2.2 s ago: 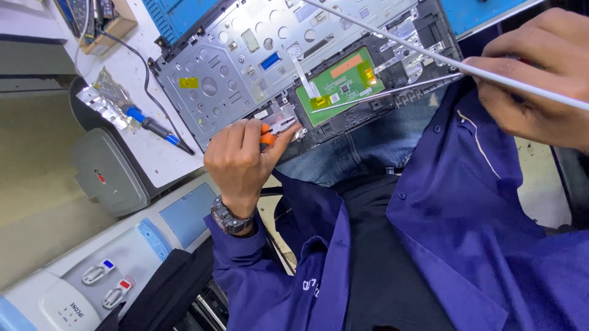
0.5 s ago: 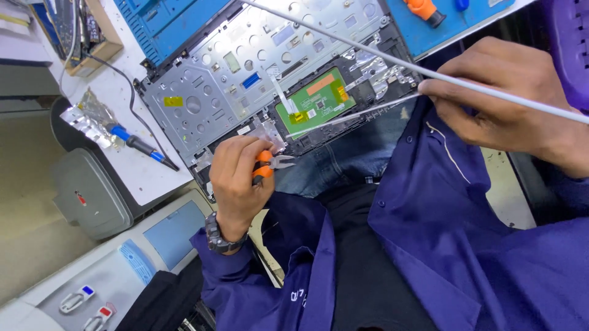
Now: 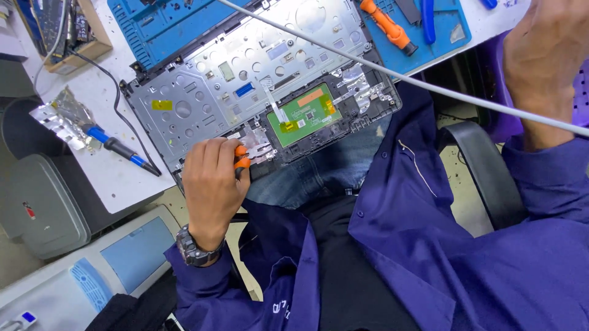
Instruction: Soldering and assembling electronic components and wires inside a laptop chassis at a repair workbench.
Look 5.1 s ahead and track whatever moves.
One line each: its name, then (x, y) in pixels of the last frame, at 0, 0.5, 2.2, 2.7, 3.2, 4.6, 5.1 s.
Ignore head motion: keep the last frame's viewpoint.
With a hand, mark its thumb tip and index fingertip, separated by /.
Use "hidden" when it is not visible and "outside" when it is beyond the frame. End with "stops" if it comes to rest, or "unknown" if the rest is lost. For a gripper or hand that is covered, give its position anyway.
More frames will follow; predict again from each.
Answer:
orange-handled pliers: (242, 157) (263, 186) outside outside outside stops
long thin screwdriver with red handle: hidden hidden hidden hidden outside outside (511, 12)
tiny brass screw insert: hidden hidden hidden hidden hidden (347, 170) (297, 215)
left hand: (239, 161)/(235, 146) (266, 172)/(260, 163) (423, 7)/outside unknown

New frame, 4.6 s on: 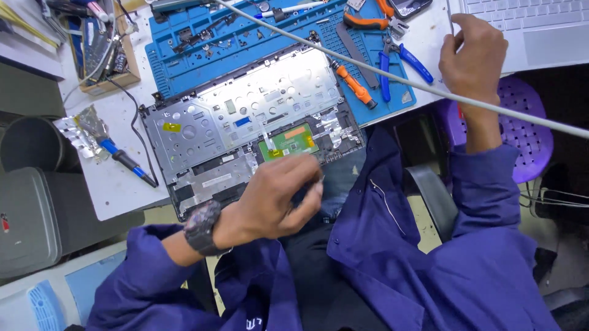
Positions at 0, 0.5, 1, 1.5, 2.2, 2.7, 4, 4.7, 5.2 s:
long thin screwdriver with red handle: (452, 29) (429, 89) stops
tiny brass screw insert: (321, 180) (280, 224) (288, 220) (302, 217) (295, 210) hidden (270, 211) (269, 212) (263, 195)
left hand: (320, 185)/(311, 188) (279, 228)/(275, 231) (289, 225)/(282, 230) (301, 223)/(301, 215) (292, 215)/(293, 208) (217, 166)/(221, 157) (255, 219)/(257, 211) (251, 219)/(261, 218) (269, 228)/(274, 231)
right hand: (451, 35)/(452, 18) (443, 16)/(448, 21) (468, 53)/(469, 49) (343, 171)/(341, 164) (304, 209)/(299, 205) (417, 65)/(421, 77) (281, 217)/(281, 203) (286, 220)/(285, 206) (230, 169)/(232, 165)

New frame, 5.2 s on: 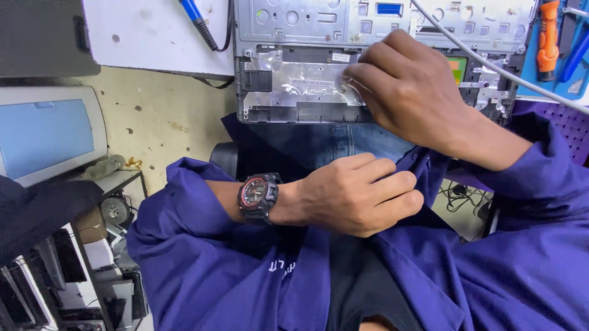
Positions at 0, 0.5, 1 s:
tiny brass screw insert: (423, 148) (425, 120) (544, 189)
left hand: (415, 196)/(407, 198) (408, 179)/(411, 172) (544, 190)/(554, 188)
right hand: (349, 78)/(350, 71) (428, 119)/(448, 128) (553, 190)/(562, 185)

